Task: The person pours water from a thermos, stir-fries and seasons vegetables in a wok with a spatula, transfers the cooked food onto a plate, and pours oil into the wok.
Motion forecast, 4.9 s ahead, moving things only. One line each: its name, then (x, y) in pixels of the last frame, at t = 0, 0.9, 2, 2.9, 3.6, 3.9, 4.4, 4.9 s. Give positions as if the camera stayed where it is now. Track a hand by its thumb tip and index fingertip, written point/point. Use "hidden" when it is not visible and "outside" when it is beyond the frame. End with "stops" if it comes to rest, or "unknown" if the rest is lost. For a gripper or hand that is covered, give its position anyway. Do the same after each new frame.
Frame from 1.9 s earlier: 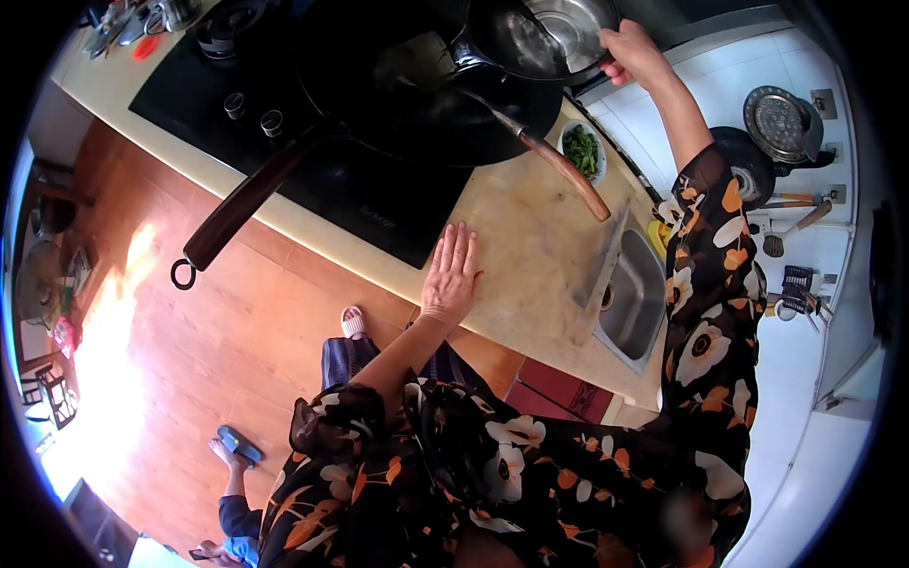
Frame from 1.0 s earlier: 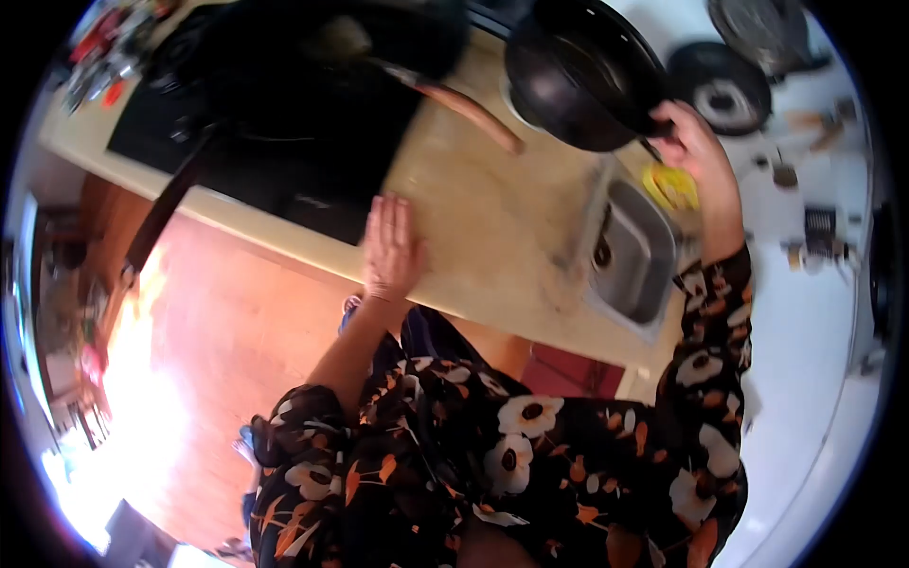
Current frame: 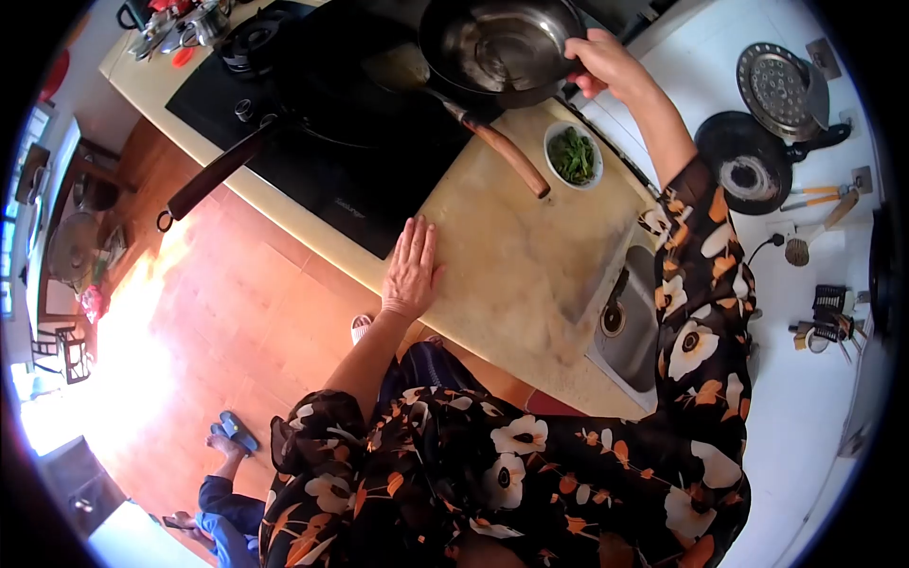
small black pot: (501, 45) (537, 71) (641, 227) stops
black wok with long handle: (372, 68) (372, 68) (372, 68) (402, 53) (408, 63) (405, 61) (414, 82) (559, 298)
metal spatula with wooden handle: (457, 111) (457, 111) (457, 111) (462, 70) (529, 48) (449, 84) (555, 79) (640, 396)
left hand: (441, 264)/(430, 223) (451, 267)/(442, 226) (449, 267)/(442, 226) (239, 181)/(223, 179) (244, 182)/(230, 172) (244, 185)/(232, 178) (236, 206)/(226, 192) (347, 367)/(351, 340)
right hand: (566, 48)/(570, 52) (608, 69)/(607, 80) (660, 256)/(651, 264) (557, 40)/(543, 47) outside (544, 70)/(530, 72) (648, 68)/(628, 65) (720, 434)/(706, 414)

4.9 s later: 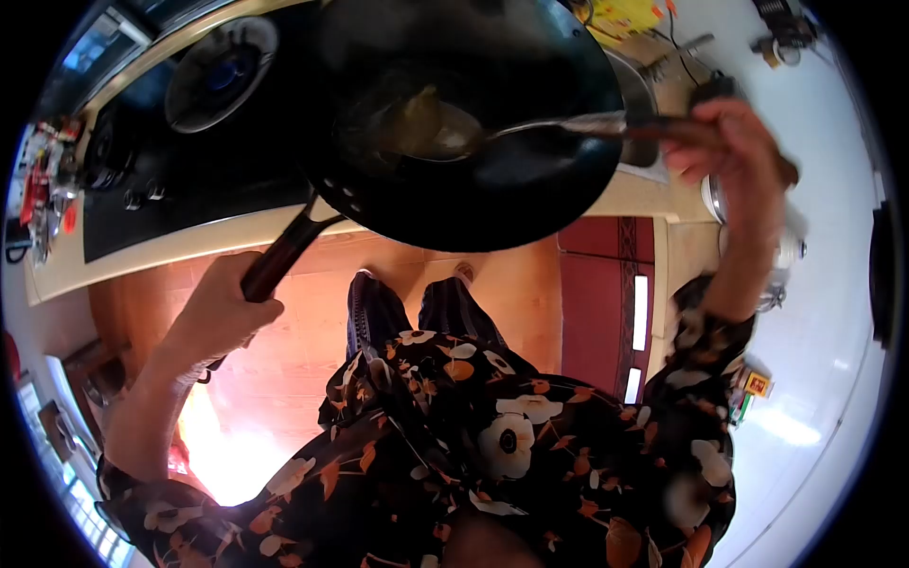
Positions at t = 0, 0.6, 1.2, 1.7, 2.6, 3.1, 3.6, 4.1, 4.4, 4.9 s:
black wok with long handle: (462, 114) (634, 161) (704, 176) (725, 173) (692, 158) (212, 123) (143, 99) (143, 93) (139, 103) (141, 110)
metal spatula with wooden handle: (589, 126) (741, 216) (735, 161) (763, 147) (754, 148) (595, 32) (453, 8) outside outside (360, 21)
left hand: (278, 309)/(273, 284) (524, 229)/(516, 223) (625, 237)/(615, 231) (655, 262)/(644, 254) (589, 295)/(578, 288) (185, 340)/(180, 329) (147, 247)/(140, 246) (148, 239)/(140, 238) (145, 247)/(137, 245) (142, 245)/(136, 249)
right hand: (730, 117)/(694, 108) (790, 225)/(778, 215) (756, 150)/(751, 147) (777, 116)/(776, 116) (803, 120)/(799, 111) (814, 196)/(794, 151) (664, 81)/(631, 44) (562, 2)/outside outside (471, 10)/(458, 1)

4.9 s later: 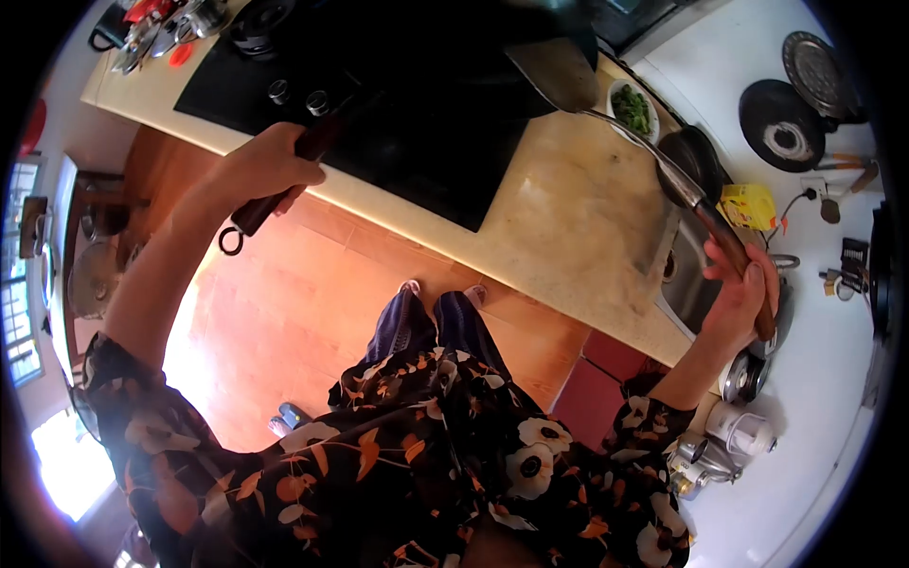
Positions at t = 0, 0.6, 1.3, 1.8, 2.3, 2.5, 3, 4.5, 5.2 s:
metal spatula with wooden handle: (668, 168) (635, 141) (500, 38) (717, 252) (518, 97) (495, 97) (525, 128) hidden hidden
white paper cup: (673, 476) (673, 476) (673, 476) (673, 476) (673, 476) (673, 476) (673, 476) (673, 476) (696, 431)
left hand: (322, 175)/(305, 170) (316, 111)/(322, 91) (313, 240)/(303, 220) (304, 396)/(300, 388) (299, 337)/(301, 329) (310, 378)/(311, 375) (379, 338)/(382, 335) (641, 413)/(644, 411) (664, 425)/(675, 413)
right hand: (754, 267)/(746, 243) (743, 241)/(733, 211) (577, 66)/(567, 57) (706, 344)/(705, 316) (506, 199)/(517, 174) (490, 189)/(494, 162) (487, 344)/(499, 321) (649, 438)/(666, 443) (668, 427)/(686, 420)

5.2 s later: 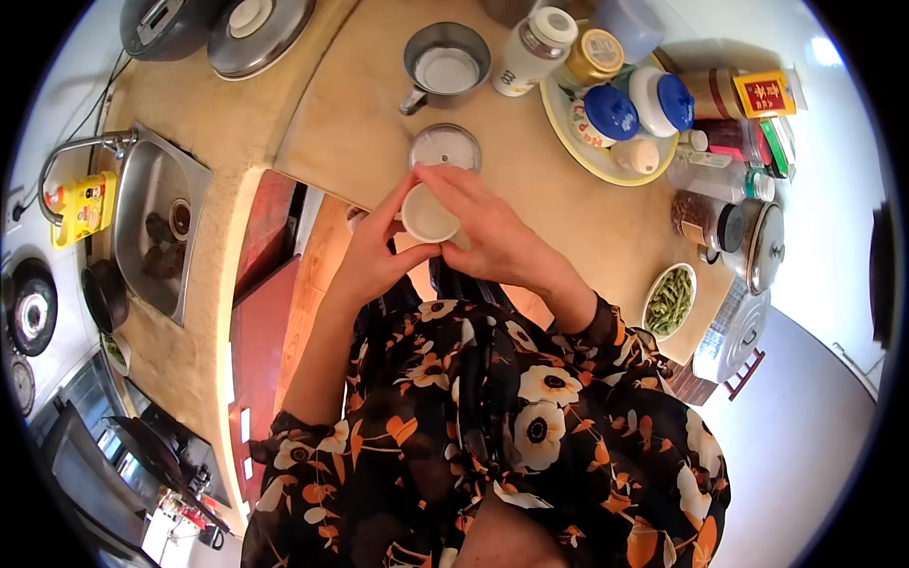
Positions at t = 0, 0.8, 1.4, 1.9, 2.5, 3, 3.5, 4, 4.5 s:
white paper cup: (430, 213) (172, 178) (170, 178) (151, 179) (110, 230) (102, 269) (100, 277) (97, 276) (96, 266)
steel mug with handle: (446, 62) (426, 57) (417, 54) (274, 68) (140, 163) (134, 192) (133, 192) (135, 190) (146, 184)
left hand: (441, 255)/(422, 176) (183, 195)/(166, 163) (181, 192)/(163, 167) (166, 188)/(148, 172) (149, 215)/(128, 211) (150, 233)/(129, 232) (151, 235)/(128, 235) (148, 234)/(126, 232) (147, 231)/(124, 226)
right hand: (446, 241)/(425, 168) (414, 92)/(396, 104) (424, 96)/(406, 116) (291, 101)/(292, 138) (136, 171)/(156, 192) (123, 201)/(144, 213) (122, 204)/(142, 214) (126, 204)/(145, 213) (144, 196)/(162, 213)

